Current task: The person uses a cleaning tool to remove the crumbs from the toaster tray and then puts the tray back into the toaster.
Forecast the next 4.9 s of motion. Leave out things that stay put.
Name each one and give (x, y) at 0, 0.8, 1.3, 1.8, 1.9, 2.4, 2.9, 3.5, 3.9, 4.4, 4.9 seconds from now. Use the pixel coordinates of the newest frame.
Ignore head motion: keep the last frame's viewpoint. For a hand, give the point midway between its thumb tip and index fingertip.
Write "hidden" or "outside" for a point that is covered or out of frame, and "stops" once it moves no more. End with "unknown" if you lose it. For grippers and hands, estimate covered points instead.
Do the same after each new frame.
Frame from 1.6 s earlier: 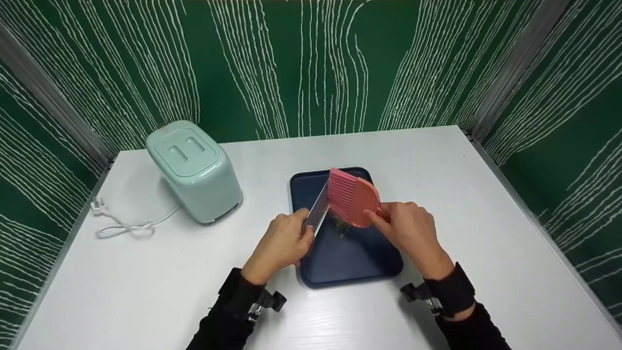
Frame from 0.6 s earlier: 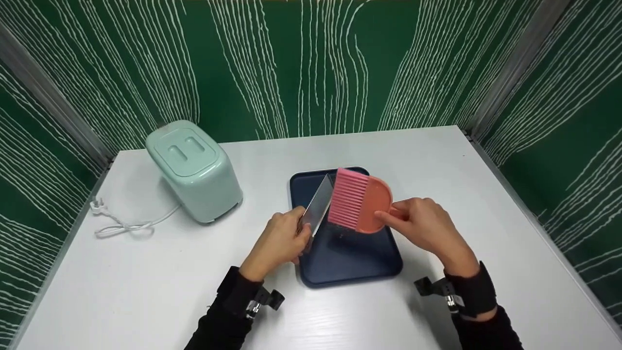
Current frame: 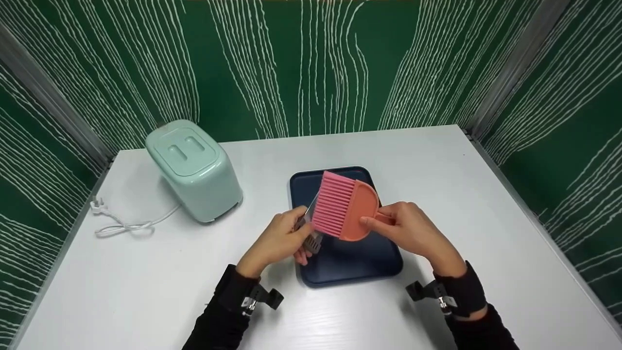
pink and orange hand brush: (350, 208) (347, 213) (350, 209) (354, 206) (355, 205) (365, 200) (371, 190) (341, 211) (345, 210) (354, 205) (367, 194)
metal toaster crumb tray: (311, 216) (309, 210) (313, 212) (315, 211) (316, 210) (319, 207) (319, 205) (304, 207) (308, 210) (315, 209) (318, 203)
left hand: (328, 224) (326, 222) (324, 223) (321, 220) (321, 220) (320, 217) stops
right hand: (387, 225) (385, 229) (388, 226) (389, 223) (391, 223) (401, 216) (407, 210) (377, 226) (385, 225) (393, 221) (403, 212)

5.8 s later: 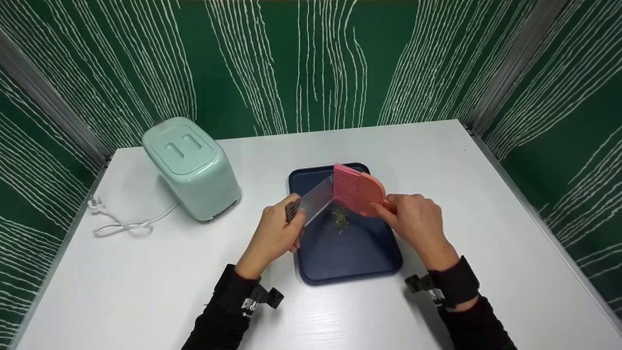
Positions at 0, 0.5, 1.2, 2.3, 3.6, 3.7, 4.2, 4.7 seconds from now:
pink and orange hand brush: (361, 192) (367, 187) (344, 206) (361, 191) (358, 193) (359, 194) (371, 175) (364, 179)
right hand: (397, 211) (405, 207) (383, 221) (399, 209) (396, 211) (398, 211) (404, 201) (396, 205)

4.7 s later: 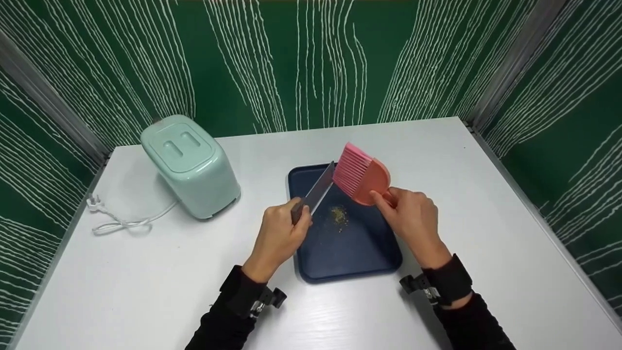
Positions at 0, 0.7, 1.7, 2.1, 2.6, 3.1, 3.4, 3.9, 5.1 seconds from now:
pink and orange hand brush: (364, 177) (357, 186) (356, 207) (348, 233) (347, 218) (353, 203) stops
right hand: (396, 203) (391, 208) (396, 223) (393, 238) (387, 230) (390, 219) stops

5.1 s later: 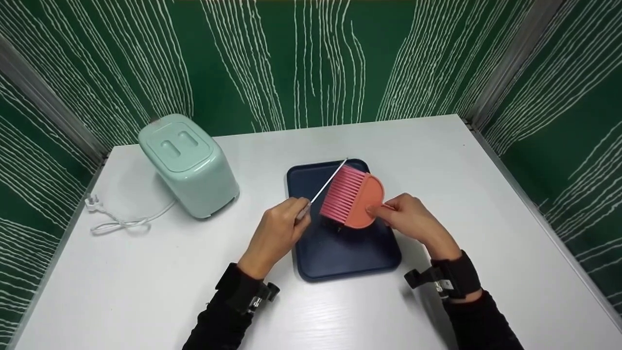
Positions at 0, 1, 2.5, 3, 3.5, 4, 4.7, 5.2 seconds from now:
pink and orange hand brush: (355, 199) (352, 200) (355, 199) (351, 214) (356, 205) (370, 192) (394, 174) (410, 173)
metal toaster crumb tray: (324, 187) (321, 183) (323, 186) (319, 182) (311, 180) (308, 178) (303, 175) (299, 173)
left hand: (321, 209) (317, 205) (317, 208) (314, 204) (311, 198) (307, 199) (303, 194) (299, 193)
right hand: (392, 216) (390, 216) (394, 216) (392, 226) (397, 219) (405, 210) (423, 197) (433, 195)

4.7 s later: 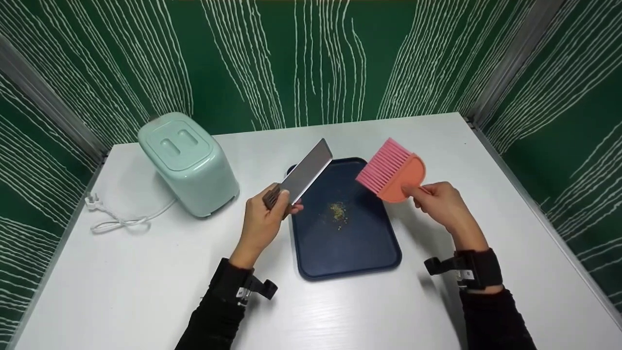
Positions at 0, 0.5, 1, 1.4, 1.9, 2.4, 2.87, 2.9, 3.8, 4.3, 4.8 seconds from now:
pink and orange hand brush: (395, 173) (410, 172) (415, 179) (416, 186) stops
metal toaster crumb tray: (303, 174) (299, 172) (296, 171) (295, 171) (295, 171) (295, 171) (295, 171) (295, 171) (303, 172) (325, 188) (333, 192)
left hand: (303, 193) (299, 192) (298, 188) (296, 185) (296, 185) (296, 185) (296, 184) (296, 185) (302, 195) (328, 204) (339, 209)
right hand: (424, 196) (433, 194) (441, 197) (443, 202) (443, 202) (443, 201) (443, 204) (443, 204) (397, 188) (348, 204) (333, 211)

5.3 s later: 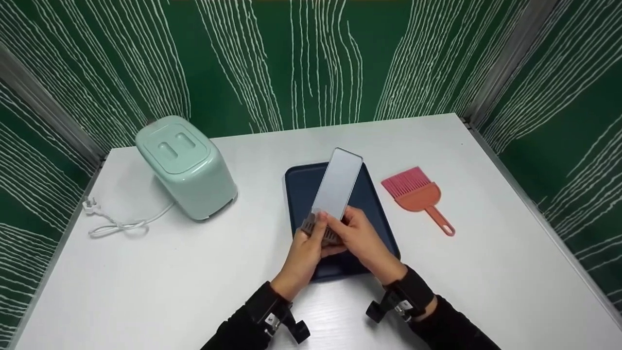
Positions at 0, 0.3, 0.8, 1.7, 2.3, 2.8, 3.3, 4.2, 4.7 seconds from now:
metal toaster crumb tray: (334, 193) (336, 191) (333, 193) (323, 205) (311, 212) (290, 217) (258, 223) (239, 234) (236, 233)
left hand: (343, 212) (347, 214) (344, 230) (276, 210) (220, 176) (209, 163) stops
right hand: (334, 213) (336, 211) (333, 213) (327, 224) (322, 236) (304, 238) (277, 242) (258, 248) (255, 245)

